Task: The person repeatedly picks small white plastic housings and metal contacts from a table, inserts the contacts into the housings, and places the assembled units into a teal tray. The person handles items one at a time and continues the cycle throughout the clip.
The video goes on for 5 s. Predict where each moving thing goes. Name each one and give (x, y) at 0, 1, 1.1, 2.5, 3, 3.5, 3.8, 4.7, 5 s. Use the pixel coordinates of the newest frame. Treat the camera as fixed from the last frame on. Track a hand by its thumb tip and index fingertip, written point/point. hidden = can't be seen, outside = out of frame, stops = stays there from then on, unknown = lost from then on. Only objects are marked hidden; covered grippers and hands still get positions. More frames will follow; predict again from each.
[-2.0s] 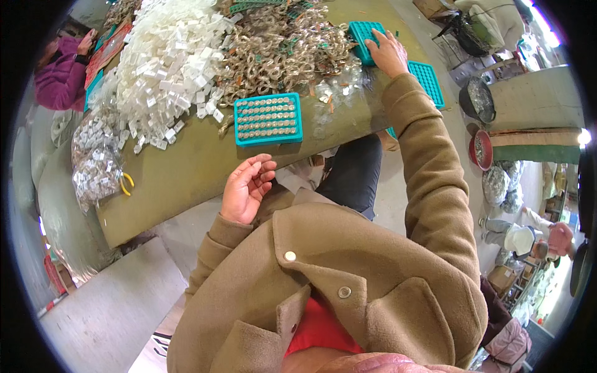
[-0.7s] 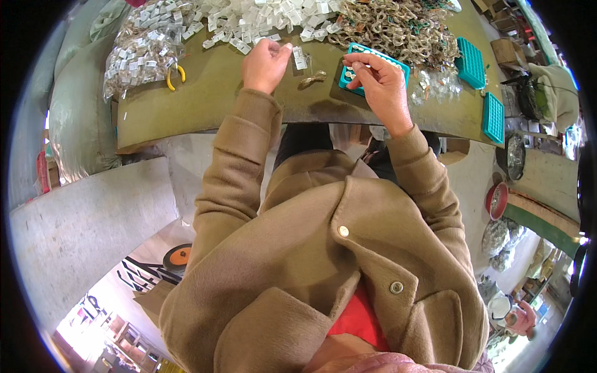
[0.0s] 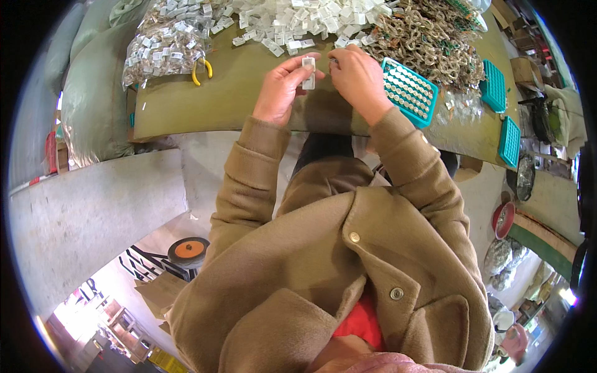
white hinged plastic housing: (309, 73) (317, 71) (320, 74) (331, 90) (334, 89) (340, 78) (363, 77) (362, 80) (351, 82)
coiled LED wire with contact board: (334, 63) (329, 84) (330, 86) (348, 99) (355, 106) (357, 131) (366, 120) (358, 128) (376, 114)
left hand: (309, 66)/(315, 55) (307, 67)/(318, 68) (309, 68)/(320, 69) (347, 92)/(348, 90) (341, 91)/(351, 91) (353, 77)/(361, 74) (358, 92)/(360, 72) (358, 89)/(358, 83) (352, 86)/(358, 84)
right hand: (332, 63)/(333, 59) (349, 82)/(348, 74) (350, 81)/(350, 74) (360, 89)/(361, 87) (371, 88)/(370, 87) (359, 102)/(357, 104) (373, 92)/(368, 91) (364, 98)/(361, 91) (377, 102)/(375, 87)

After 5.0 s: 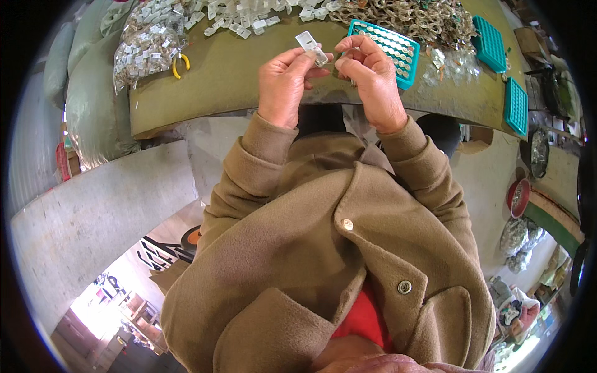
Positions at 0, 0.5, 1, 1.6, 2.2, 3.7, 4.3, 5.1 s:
white hinged plastic housing: (312, 48) (318, 51) (334, 64) (373, 91) (373, 82) (376, 80) (376, 83) (370, 72)
coiled LED wire with contact board: (351, 79) (361, 83) (353, 90) (373, 125) (373, 119) hidden hidden (375, 110)
left hand: (312, 52)/(321, 50) (306, 55)/(322, 47) (331, 70)/(341, 69) (369, 99)/(375, 99) (368, 92)/(376, 90) (370, 91)/(374, 84) (370, 96)/(374, 87) (367, 83)/(373, 83)
right hand: (342, 64)/(337, 50) (348, 65)/(353, 55) (398, 93)/(396, 88) (407, 76)/(410, 74) (404, 74)/(398, 67) (382, 89)/(387, 83) (384, 97)/(382, 93) (400, 71)/(400, 66)

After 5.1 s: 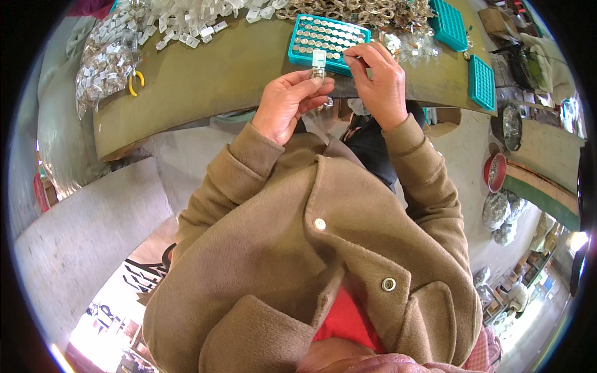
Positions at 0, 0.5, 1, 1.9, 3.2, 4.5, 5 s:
white hinged plastic housing: (319, 65) (324, 70) (325, 67) (322, 79) (352, 101) (356, 93) (345, 93)
coiled LED wire with contact board: (327, 104) hidden hidden hidden (328, 133) (340, 131) (329, 131)
left hand: (317, 77)/(324, 76) (323, 85)/(329, 81) (317, 81)/(323, 69) (310, 76)/(319, 79) (346, 99)/(356, 106) (345, 87)/(358, 95) (333, 87)/(343, 91)
right hand: (350, 60)/(349, 55) (335, 79)/(333, 74) (325, 70)/(336, 60) (327, 81)/(313, 66) (380, 102)/(393, 83) (366, 92)/(360, 87) (356, 96)/(354, 90)

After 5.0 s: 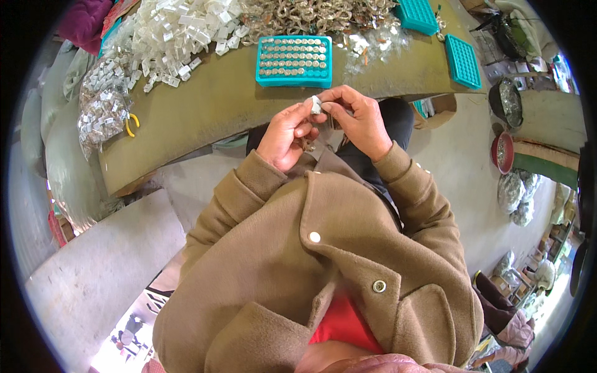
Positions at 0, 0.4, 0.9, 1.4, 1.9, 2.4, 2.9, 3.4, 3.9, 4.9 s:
white hinged plastic housing: (315, 105) (311, 104) (201, 89) (191, 94) (182, 98) stops
coiled LED wire with contact board: (309, 145) (303, 141) (230, 130) (173, 126) stops
coiled LED wire with contact board: hidden hidden hidden hidden (270, 19) (237, 61) (227, 57) (227, 59) (244, 55) (246, 94)
coiled LED wire with contact board: hidden hidden hidden hidden hidden (197, 72) (191, 81) (194, 87) (207, 88) (186, 86)
left hand: (305, 101)/(317, 103) (306, 99)/(312, 103) (208, 83)/(203, 74) (197, 85)/(190, 71) (245, 37)/(261, 31) (223, 50)/(230, 45) (222, 64)/(227, 65) (215, 68)/(222, 69) (218, 69)/(225, 69) (237, 82)/(241, 82)
right hand: (327, 106)/(325, 101) (322, 100)/(320, 97) outside outside (273, 7)/(277, 5) (244, 64)/(245, 58) (234, 56)/(227, 46) (231, 53)/(229, 48) (246, 48)/(243, 41) (258, 72)/(247, 52)

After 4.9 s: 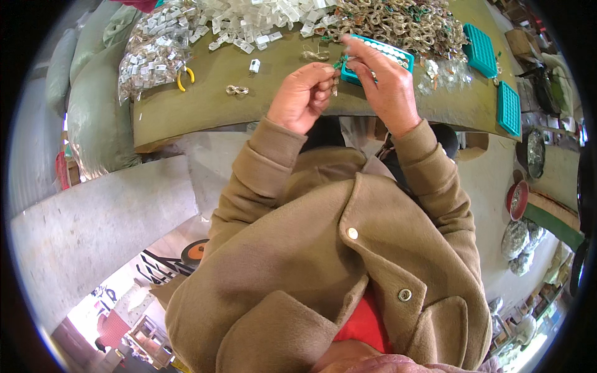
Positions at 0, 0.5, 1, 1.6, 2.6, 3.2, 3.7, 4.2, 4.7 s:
coiled LED wire with contact board: (335, 82) (357, 68) (351, 90) (347, 95) (343, 102) (343, 106) (354, 105) (365, 107) (357, 109)
white hinged plastic housing: hidden hidden hidden hidden hidden (286, 13) (278, 17) (338, 54) (341, 48)
left hand: (329, 67)/(333, 69) (350, 68)/(350, 68) (230, 37)/(222, 34) (297, 47)/(291, 38) (276, 21)/(275, 23) (293, 24)/(287, 18) (278, 15)/(276, 18) (337, 58)/(344, 55) (338, 63)/(336, 47)
right hand: (352, 65)/(349, 44) (359, 65)/(362, 60) (365, 68)/(369, 67) (352, 73)/(358, 72) (346, 79)/(350, 78) (343, 79)/(350, 82) (343, 73)/(349, 75) (358, 64)/(359, 66) (352, 67)/(351, 69)

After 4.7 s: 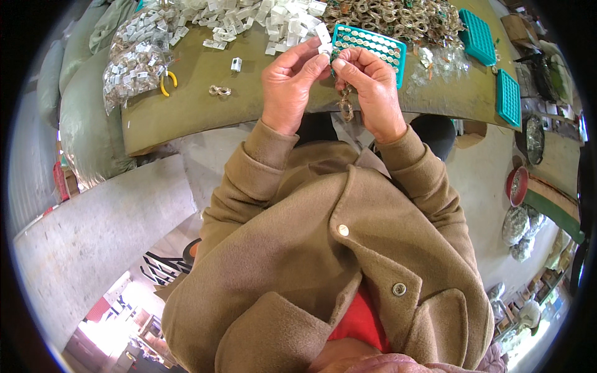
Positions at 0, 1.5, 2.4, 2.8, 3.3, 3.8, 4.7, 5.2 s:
coiled LED wire with contact board: (345, 105) (347, 83) (371, 125) (367, 123) (362, 120) (346, 124) (333, 99) (328, 100)
white hinged plastic housing: (325, 40) (323, 62) (361, 89) (359, 83) (362, 77) (360, 81) (316, 64) (311, 62)
left hand: (322, 58)/(320, 40) (306, 63)/(321, 62) (364, 102)/(369, 99) (359, 96)/(366, 93) (358, 89)/(365, 86) (357, 98)/(363, 90) (314, 71)/(323, 73) (304, 69)/(316, 69)
right hand: (338, 61)/(336, 63) (347, 89)/(352, 80) (395, 73)/(397, 68) (396, 69)/(394, 62) (389, 76)/(393, 70) (369, 94)/(371, 91) (368, 41)/(345, 46) (390, 28)/(364, 41)

